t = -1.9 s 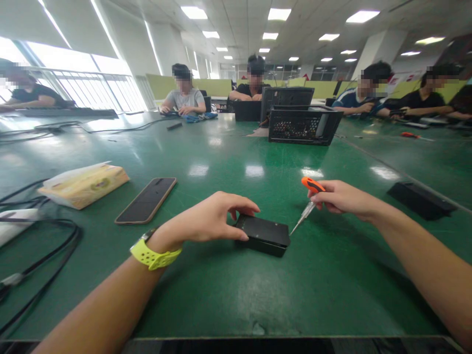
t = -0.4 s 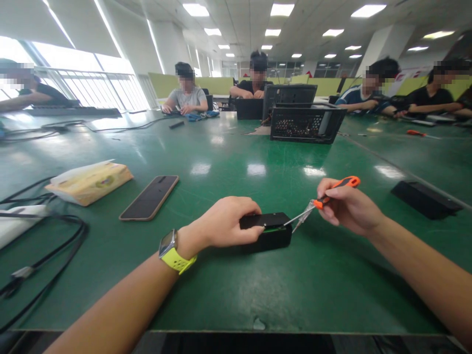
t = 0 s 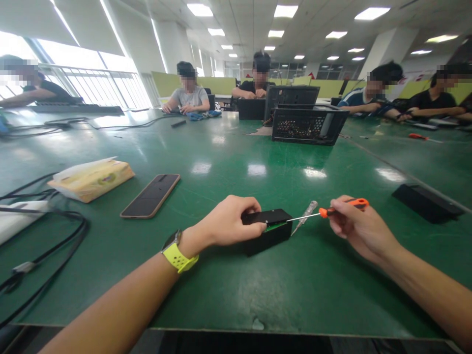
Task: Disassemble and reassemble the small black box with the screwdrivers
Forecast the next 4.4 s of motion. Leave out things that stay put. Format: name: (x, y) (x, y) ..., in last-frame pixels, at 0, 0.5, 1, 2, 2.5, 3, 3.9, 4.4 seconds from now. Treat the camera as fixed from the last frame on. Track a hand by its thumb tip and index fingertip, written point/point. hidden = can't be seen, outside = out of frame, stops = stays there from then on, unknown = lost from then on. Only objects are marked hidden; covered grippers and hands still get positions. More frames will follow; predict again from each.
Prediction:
small black box with circuit board: (267, 235) (269, 234) (273, 231) (270, 223) stops
flat black box lid: (266, 217) (270, 223) (274, 223) (270, 215) stops
orange and black screwdriver: (326, 212) (310, 226) (305, 229) (294, 223) (298, 223) (304, 221) (302, 221) (301, 223)
left hand: (263, 226)/(258, 220) (266, 238)/(267, 220) (280, 238)/(270, 220) (271, 228)/(268, 211) (273, 226)/(269, 209) (270, 224)/(268, 210) (268, 224)/(272, 212) (276, 232)/(267, 212)
right hand: (332, 203)/(336, 212) (312, 228)/(309, 233) (300, 234)/(306, 241) (291, 224)/(296, 243) (294, 225)/(304, 242) (301, 224)/(312, 240) (301, 224)/(304, 241) (298, 226)/(307, 244)

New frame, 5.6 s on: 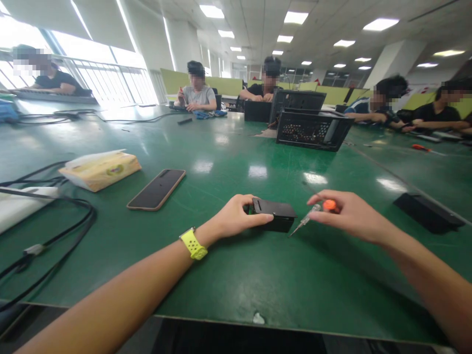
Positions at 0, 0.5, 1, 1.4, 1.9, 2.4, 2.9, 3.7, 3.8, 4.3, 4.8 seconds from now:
small black box with circuit board: (271, 218) (272, 219) (273, 217) (268, 200) (267, 189) (267, 195) (266, 196) (261, 199) (263, 198) (264, 197) (260, 201)
flat black box lid: (274, 208) (274, 212) (274, 207) (270, 193) (267, 185) (269, 190) (267, 190) (263, 195) (265, 194) (266, 193) (261, 195)
orange and black screwdriver: (327, 206) (303, 213) (306, 202) (315, 183) (300, 187) (299, 194) stops
clear tester screwdriver: (306, 219) (306, 219) (306, 219) (306, 219) (306, 219) (307, 214) (320, 185) (312, 205) (313, 204) (300, 184) (292, 184)
left hand: (273, 218)/(267, 217) (274, 226)/(271, 213) (277, 217)/(272, 206) (272, 200)/(269, 189) (268, 194)/(264, 172) (268, 196)/(265, 185) (265, 197)/(264, 186) (263, 204)/(263, 189) (262, 205)/(263, 188) (265, 204)/(265, 188) (260, 206)/(258, 190)
right hand: (310, 215)/(311, 210) (290, 225)/(285, 213) (294, 206)/(293, 198) (317, 184)/(311, 182) (308, 182)/(300, 179) (326, 211)/(313, 206) (334, 174)/(317, 178) (325, 198)/(303, 200) (323, 194)/(304, 201) (309, 169)/(297, 177) (294, 164)/(309, 174)

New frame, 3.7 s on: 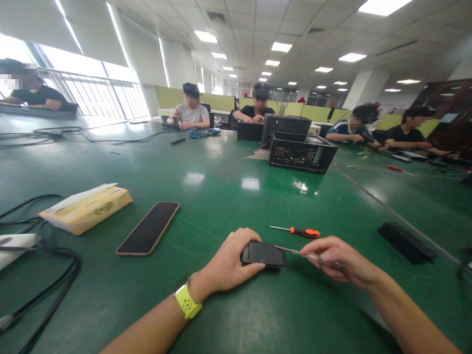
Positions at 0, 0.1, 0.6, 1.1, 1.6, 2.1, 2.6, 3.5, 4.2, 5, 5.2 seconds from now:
orange and black screwdriver: (294, 230) (294, 230) (294, 230) (294, 230) (294, 231) (302, 228) (317, 203) (289, 221) (291, 223) (327, 262) hidden
clear tester screwdriver: (308, 255) (309, 254) (297, 236) (289, 233) (291, 242) stops
left hand: (264, 266)/(263, 245) (264, 267)/(264, 245) (266, 264)/(265, 244) (261, 265)/(259, 245) (261, 270)/(258, 250) (261, 270)/(258, 250) (266, 272)/(257, 250) (270, 270)/(262, 248) (259, 262)/(255, 251) (255, 263)/(250, 259) (253, 263)/(249, 258)
right hand: (320, 257)/(301, 256) (319, 254)/(301, 256) (305, 231)/(295, 237) (292, 224)/(305, 234) (296, 238)/(292, 235) (309, 236)/(312, 234) (318, 175)/(314, 169) (296, 187)/(288, 198) (300, 207)/(307, 207) (271, 253)/(268, 244) (270, 278)/(265, 256)

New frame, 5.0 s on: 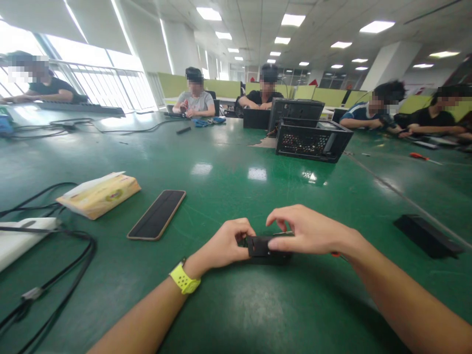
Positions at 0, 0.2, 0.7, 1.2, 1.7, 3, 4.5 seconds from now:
flat black box lid: (268, 246) (267, 245) (265, 245) (263, 242) (270, 245) (272, 246) (277, 237)
orange and black screwdriver: (334, 254) hidden hidden hidden (341, 261) (349, 279) hidden
left hand: (257, 252)/(252, 248) (255, 253)/(251, 247) (257, 255)/(250, 247) (263, 271)/(255, 239) (260, 261)/(257, 237) (265, 265)/(255, 239) (264, 222)/(268, 211)
right hand: (274, 243)/(271, 233) (272, 268)/(268, 245) (269, 261)/(269, 242) (264, 262)/(271, 238) (284, 261)/(281, 240) (290, 262)/(283, 243) (292, 267)/(289, 245)

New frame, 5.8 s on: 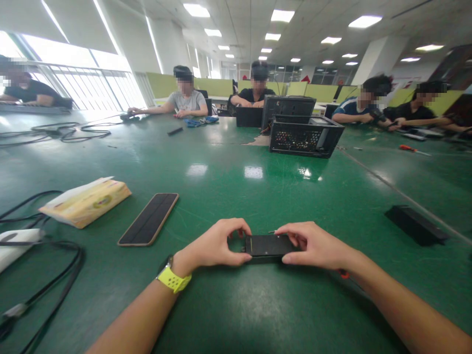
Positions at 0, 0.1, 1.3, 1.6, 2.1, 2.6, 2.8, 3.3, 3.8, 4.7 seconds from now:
orange and black screwdriver: (343, 274) (345, 271) (291, 214) (292, 212) (294, 211) (296, 214) (295, 212) (296, 216) (296, 218) (329, 249)
left hand: (249, 260)/(250, 240) (249, 260)/(251, 238) (257, 258)/(256, 239) (258, 259)/(257, 239) (280, 254)/(274, 239) (280, 255)/(273, 238) (280, 256)/(274, 238) (278, 256)/(272, 238) (278, 257)/(272, 238) (276, 252)/(268, 238)
right hand: (285, 262)/(275, 238) (286, 246)/(280, 229) (296, 175)/(287, 181) (288, 183)/(292, 183) (297, 198)/(291, 186) (284, 197)/(309, 204) (288, 183)/(300, 197) (303, 184)/(306, 195) (310, 164)/(306, 200) (308, 198)/(321, 215)

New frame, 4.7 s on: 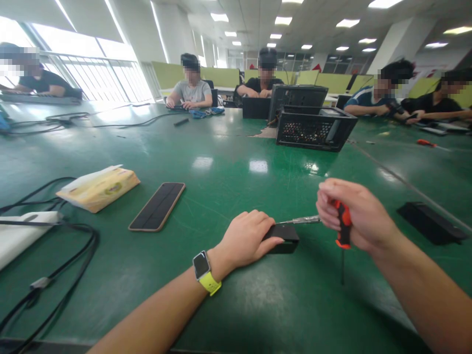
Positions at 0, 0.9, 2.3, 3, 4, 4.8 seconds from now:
flat black box lid: (278, 232) (279, 229) (276, 230) (274, 229) (277, 220) (288, 223)
orange and black screwdriver: (343, 239) hidden (337, 282) (337, 276) (341, 274) (339, 265)
left hand: (283, 241)/(275, 228) (285, 244)/(279, 226) (285, 241)/(275, 225) (284, 237)/(274, 226) (288, 236)/(281, 206) (283, 258)/(286, 208)

